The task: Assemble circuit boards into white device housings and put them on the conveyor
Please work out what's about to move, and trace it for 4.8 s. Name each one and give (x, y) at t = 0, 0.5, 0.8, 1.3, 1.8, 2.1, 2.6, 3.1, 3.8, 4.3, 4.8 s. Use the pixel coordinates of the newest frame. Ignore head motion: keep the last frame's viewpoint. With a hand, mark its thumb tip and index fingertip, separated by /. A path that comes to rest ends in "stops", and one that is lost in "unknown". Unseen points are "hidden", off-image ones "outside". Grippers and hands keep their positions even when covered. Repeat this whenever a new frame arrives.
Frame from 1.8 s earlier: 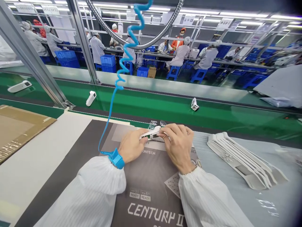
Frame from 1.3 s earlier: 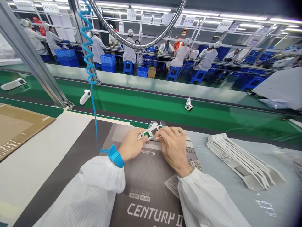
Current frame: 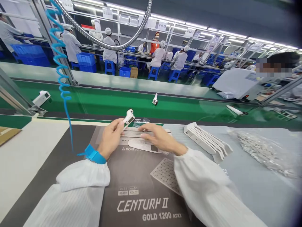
white device housing with circuit board: (126, 120) (157, 144) (147, 136) (155, 127) (159, 127) (143, 131) (108, 99) (41, 95) stops
white device housing with circuit board: (155, 99) (155, 99) (155, 99) (155, 99) (155, 99) (155, 99) (155, 99) (150, 92) (146, 137) (134, 129) (122, 118)
white plastic cover: (143, 145) (154, 145) (146, 133) (156, 126) (159, 126) (143, 131) (108, 99) (41, 95) stops
left hand: (124, 121)/(126, 120) (147, 147)/(148, 140) (143, 139)/(143, 134) (144, 137)/(145, 132) (144, 137)/(138, 126) (147, 136)/(144, 127) (100, 104)/(98, 101) (129, 103)/(128, 100) (142, 136)/(143, 133) (129, 132)/(133, 130) (121, 120)/(119, 119)
right hand: (141, 136)/(138, 132) (159, 148)/(159, 138) (152, 134)/(149, 128) (159, 120)/(147, 124) (149, 123)/(142, 127) (143, 126)/(138, 129) (144, 125)/(142, 126) (147, 123)/(142, 125) (142, 128)/(141, 122) (142, 133)/(141, 138) (157, 120)/(157, 120)

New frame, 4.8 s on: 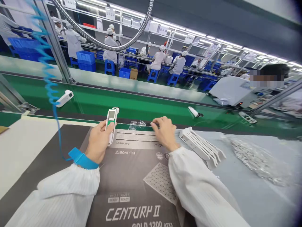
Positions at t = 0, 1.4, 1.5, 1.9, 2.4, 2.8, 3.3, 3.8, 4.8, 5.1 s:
white device housing with circuit board: (111, 124) (88, 130) (87, 131) (121, 135) (143, 137) (149, 135) (131, 134) (92, 99) (30, 94) (30, 94)
white device housing with circuit board: (194, 112) (194, 112) (194, 112) (194, 112) (194, 112) (194, 112) (194, 112) (194, 112) (149, 105) (137, 103)
white plastic cover: hidden (184, 151) (183, 152) (112, 135) (145, 135) (148, 134) (131, 134) (93, 100) (30, 94) (30, 94)
left hand: (116, 122)/(115, 121) (119, 122)/(118, 122) (120, 123)/(118, 121) (133, 136)/(133, 128) (143, 146)/(142, 136) (139, 141)/(135, 131) (132, 141)/(128, 134) (96, 111)/(97, 105) (117, 134)/(119, 125) (117, 133)/(119, 125)
right hand: (153, 123)/(153, 123) (182, 145)/(187, 149) (180, 143)/(187, 149) (137, 131)/(134, 132) (155, 126)/(143, 130) (147, 127)/(140, 131) (143, 128)/(136, 131) (139, 131)/(135, 131) (153, 109)/(151, 107) (146, 109)/(142, 104)

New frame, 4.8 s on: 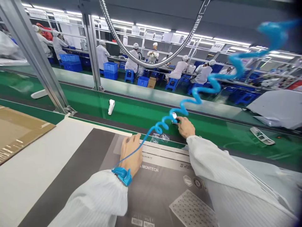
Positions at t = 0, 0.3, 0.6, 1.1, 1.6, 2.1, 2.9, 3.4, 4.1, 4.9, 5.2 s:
white device housing with circuit board: (175, 118) (162, 115) (154, 112) (156, 112) (155, 145) (144, 139) (152, 140) (154, 140) (182, 161) (171, 166) (171, 163)
white plastic cover: hidden hidden hidden hidden hidden hidden (241, 177) (161, 166) (180, 160) (169, 165) (170, 162)
left hand: (140, 145)/(142, 136) (141, 145)/(143, 136) (141, 144)/(143, 136) (141, 140)/(141, 131) (147, 146)/(149, 147) (141, 139)/(142, 143) (146, 137)/(145, 142) (146, 134)/(147, 135) (166, 162)/(167, 152) (173, 163)/(167, 151) (170, 162)/(167, 148)
right hand: (178, 123)/(175, 119) (169, 121)/(165, 116) (161, 118)/(153, 111) (153, 107)/(157, 106) (167, 140)/(167, 138) (164, 138)/(163, 143) (247, 186)/(252, 197) (165, 157)/(160, 153) (181, 144)/(171, 145) (169, 149)/(161, 150) (170, 147)/(162, 148)

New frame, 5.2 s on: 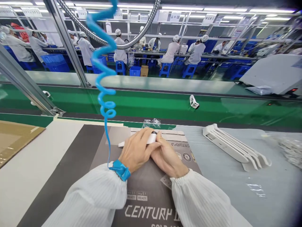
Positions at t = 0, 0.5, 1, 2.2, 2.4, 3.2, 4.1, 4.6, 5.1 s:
white device housing with circuit board: hidden (114, 102) (49, 95) stops
white device housing with circuit board: (194, 102) (194, 102) (194, 102) (164, 100) (145, 109) (130, 122) (121, 120) (122, 119) (128, 119)
white plastic cover: hidden (114, 102) (49, 95) stops
white plastic cover: hidden hidden hidden hidden hidden hidden hidden (212, 143) (204, 142)
left hand: (157, 142)/(154, 130) (116, 106)/(113, 103) (128, 127)/(125, 117) (132, 133)/(134, 128) (131, 127)/(130, 119) (134, 127)/(135, 132) (129, 120)/(131, 126) (129, 118)/(130, 125) (132, 119)/(136, 121)
right hand: (155, 128)/(148, 131) (156, 128)/(152, 127) (154, 129)/(152, 128) (163, 103)/(165, 100) (158, 101)/(156, 100) (150, 121)/(152, 124) (166, 120)/(167, 121) (215, 145)/(217, 154) (196, 136)/(199, 141)

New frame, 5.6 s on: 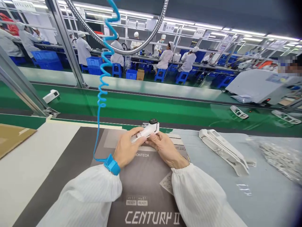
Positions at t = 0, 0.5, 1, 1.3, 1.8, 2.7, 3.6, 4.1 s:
white device housing with circuit board: hidden (180, 144) hidden (164, 133) (117, 104) (84, 100) stops
white plastic cover: hidden (180, 145) hidden (164, 133) (117, 104) (84, 100) stops
left hand: (145, 137)/(147, 131) (162, 157)/(153, 147) (154, 142)/(153, 132) (137, 136)/(133, 134) (107, 112)/(105, 106) (123, 125)/(118, 124) (122, 126)/(119, 125) (123, 128)/(121, 125)
right hand: (151, 133)/(146, 131) (174, 126)/(165, 136) (155, 131)/(147, 132) (157, 129)/(149, 130) (154, 130)/(149, 131) (222, 141)/(225, 143) (172, 142)/(167, 140) (146, 144)/(146, 136)

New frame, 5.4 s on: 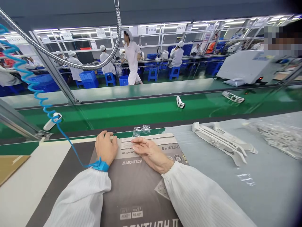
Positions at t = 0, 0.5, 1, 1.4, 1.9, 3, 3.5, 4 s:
white device housing with circuit board: (180, 102) (180, 102) (180, 102) (180, 102) (180, 102) (180, 102) (142, 107) (140, 112)
right hand: (133, 150)/(133, 142) (133, 149)/(133, 142) (132, 149)/(132, 142) (132, 149)/(133, 142) (132, 149)/(133, 143) (133, 144)/(134, 141) (141, 111)/(145, 111) (146, 112)/(146, 115)

